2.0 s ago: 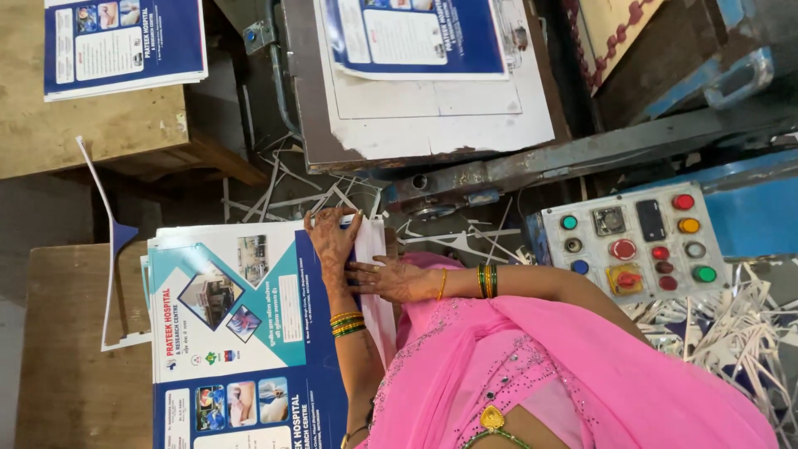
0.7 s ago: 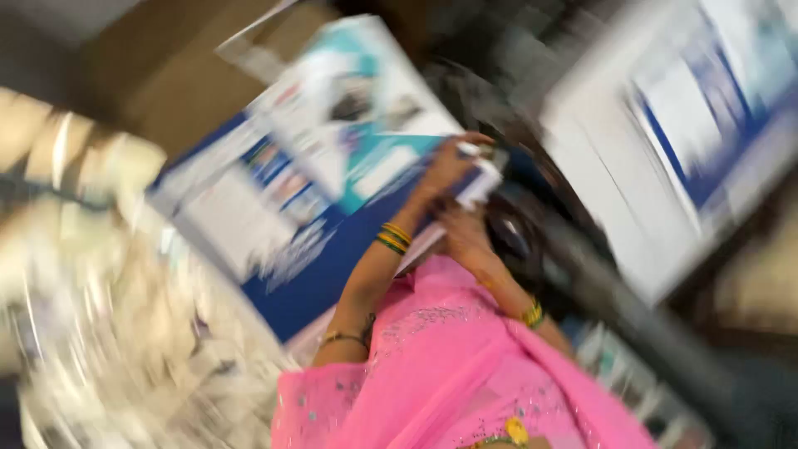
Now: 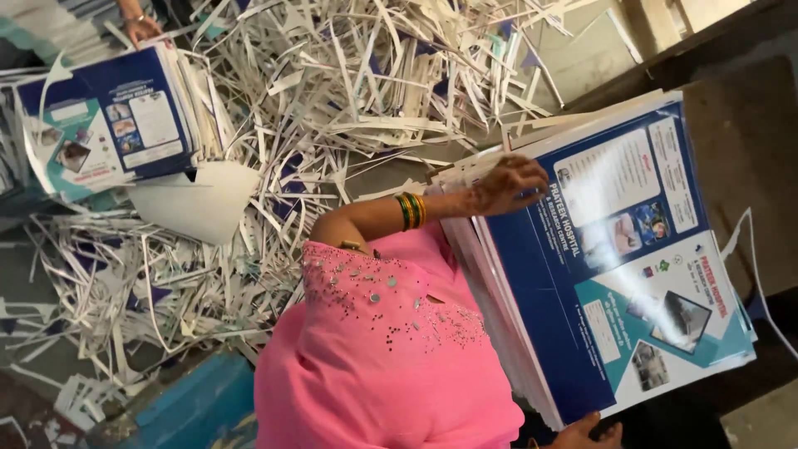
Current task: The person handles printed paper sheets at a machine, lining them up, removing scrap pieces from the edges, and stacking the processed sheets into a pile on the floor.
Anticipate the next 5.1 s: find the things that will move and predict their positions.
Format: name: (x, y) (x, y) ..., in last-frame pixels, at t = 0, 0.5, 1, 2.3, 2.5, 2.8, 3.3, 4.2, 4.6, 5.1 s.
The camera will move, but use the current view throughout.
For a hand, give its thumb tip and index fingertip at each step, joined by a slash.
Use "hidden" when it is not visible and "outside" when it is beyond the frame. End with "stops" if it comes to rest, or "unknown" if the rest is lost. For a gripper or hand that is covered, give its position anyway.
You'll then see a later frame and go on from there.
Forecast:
blue and teal printed hospital sheet: (611, 262) (618, 266) (631, 242) (645, 180) (645, 180) (645, 180) (645, 180) (645, 180) hidden hidden
blue and teal printed hospital sheet: outside outside outside outside outside outside outside outside (788, 286) (700, 203)
left hand: (542, 198)/(545, 191) (525, 174)/(526, 167) (516, 165)/(523, 156) unknown
right hand: (602, 410)/(627, 421) (618, 424)/(618, 426) (623, 427)/(627, 431) (530, 355)/(552, 349) (523, 357)/(539, 349) (499, 337)/(514, 332) (493, 320)/(504, 315) (537, 412)/(540, 387) (600, 370)/(598, 358) (633, 383)/(626, 375)

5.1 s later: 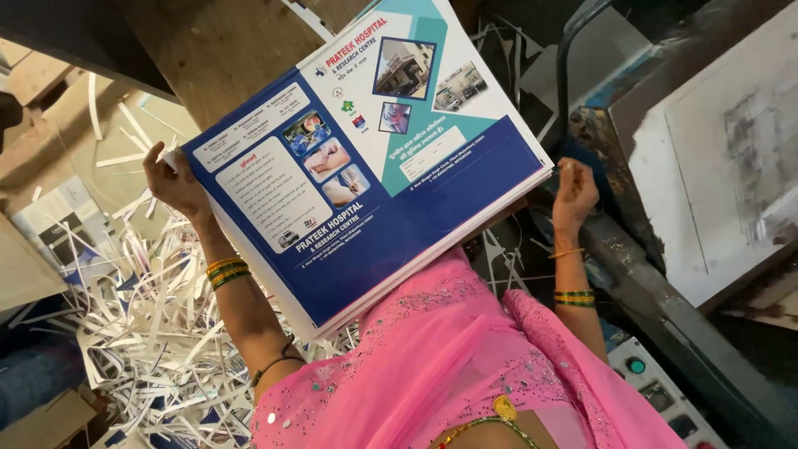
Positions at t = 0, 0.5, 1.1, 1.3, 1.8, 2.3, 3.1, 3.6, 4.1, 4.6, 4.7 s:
blue and teal printed hospital sheet: (362, 156) (363, 151) (350, 145) (347, 128) (354, 106) (378, 103) (366, 115) (383, 86) stops
left hand: (175, 151)/(164, 145) (169, 139)/(185, 138) (190, 159)/(181, 155) (237, 189)/(217, 191) (285, 155)/(255, 161) (274, 165)/(281, 170) (219, 281)/(226, 283) (388, 46)/(386, 35) (529, 130)/(528, 111) (544, 136)/(541, 115) (546, 138)/(541, 117)
right hand: (566, 165)/(561, 162) (555, 150)/(542, 133) (531, 147)/(531, 134) (523, 114)/(529, 108) (505, 89)/(531, 81) (520, 85)/(546, 82) (507, 111)/(528, 91) (503, 172)/(521, 141) (507, 202)/(511, 189) (497, 212)/(501, 195) (483, 215)/(486, 204)

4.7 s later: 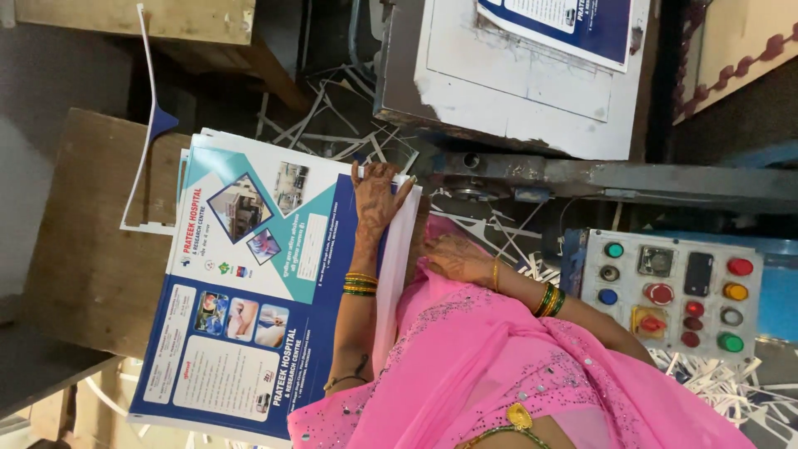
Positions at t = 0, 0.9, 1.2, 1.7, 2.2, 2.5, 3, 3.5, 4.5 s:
blue and teal printed hospital sheet: (559, 22) (559, 22) (559, 22) (559, 22) outside outside (396, 85) (259, 288) (262, 284)
blue and teal printed hospital sheet: hidden hidden hidden hidden hidden hidden outside outside (316, 60)
long white paper trim strip: hidden hidden hidden hidden hidden hidden hidden (473, 91) (493, 97)
left hand: (412, 181)/(396, 169) (398, 172)/(393, 166) (343, 161)/(351, 163) (476, 37)/(498, 20) (429, 11)/(417, 26) (441, 20)/(429, 22) (261, 107)/(256, 106) (150, 381)/(142, 381) (185, 394)/(192, 389)
right hand: (428, 265)/(424, 254) (426, 267)/(422, 258) (420, 258)/(413, 244) (422, 257)/(414, 242) (434, 255)/(424, 243) (431, 256)/(421, 243) (476, 183)/(455, 189) (475, 91)/(475, 90) (277, 166)/(287, 167)

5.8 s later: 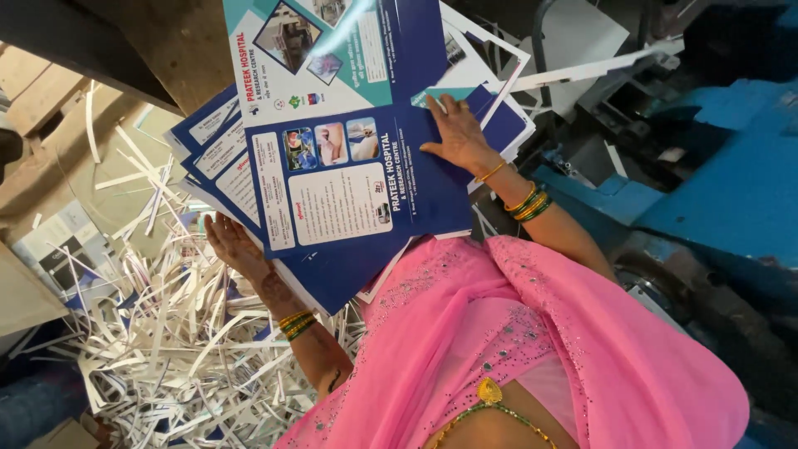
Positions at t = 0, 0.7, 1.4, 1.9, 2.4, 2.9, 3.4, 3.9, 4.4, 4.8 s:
blue and teal printed hospital sheet: (305, 268) (314, 287) (341, 301) hidden hidden hidden hidden hidden hidden hidden
blue and teal printed hospital sheet: (349, 112) (337, 145) (365, 157) (397, 160) (430, 162) (435, 156) (480, 163) (439, 163) stops
left hand: (214, 225)/(205, 214) (189, 267)/(198, 236) (225, 247)/(219, 228) (274, 231)/(239, 223) (279, 223)/(251, 208) (286, 215)/(244, 204) (264, 214)/(221, 211) (443, 167)/(428, 134) (480, 188)/(479, 163) (513, 147)/(517, 132)
right hand: (424, 147)/(432, 92) (406, 145)/(413, 119) (382, 233)/(378, 219) (440, 226)/(447, 231) (525, 124)/(547, 82) (551, 169)/(552, 99) (555, 161)/(548, 124) (494, 206)/(479, 178) (480, 219)/(474, 180) (486, 230)/(483, 199)

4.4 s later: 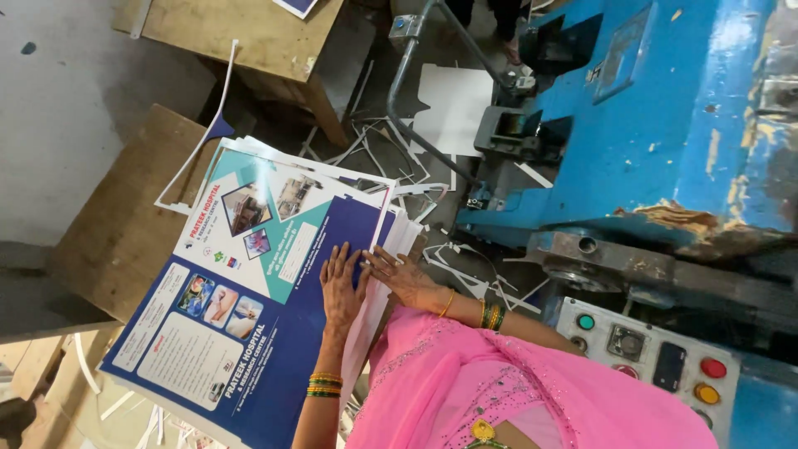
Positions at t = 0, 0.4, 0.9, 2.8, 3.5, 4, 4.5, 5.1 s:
blue and teal printed hospital sheet: hidden hidden hidden (241, 292) (225, 303) (226, 274) (222, 268) (205, 289)
left hand: (366, 271)/(357, 251) (362, 233)/(364, 219) (482, 103)/(523, 97) unknown
right hand: (391, 293)/(364, 265) (391, 303)/(373, 279) (398, 280)/(386, 262) (377, 237)/(377, 237) (393, 203)/(395, 201) (342, 161)/(356, 144) (345, 154)/(357, 124) (332, 171)/(333, 135)

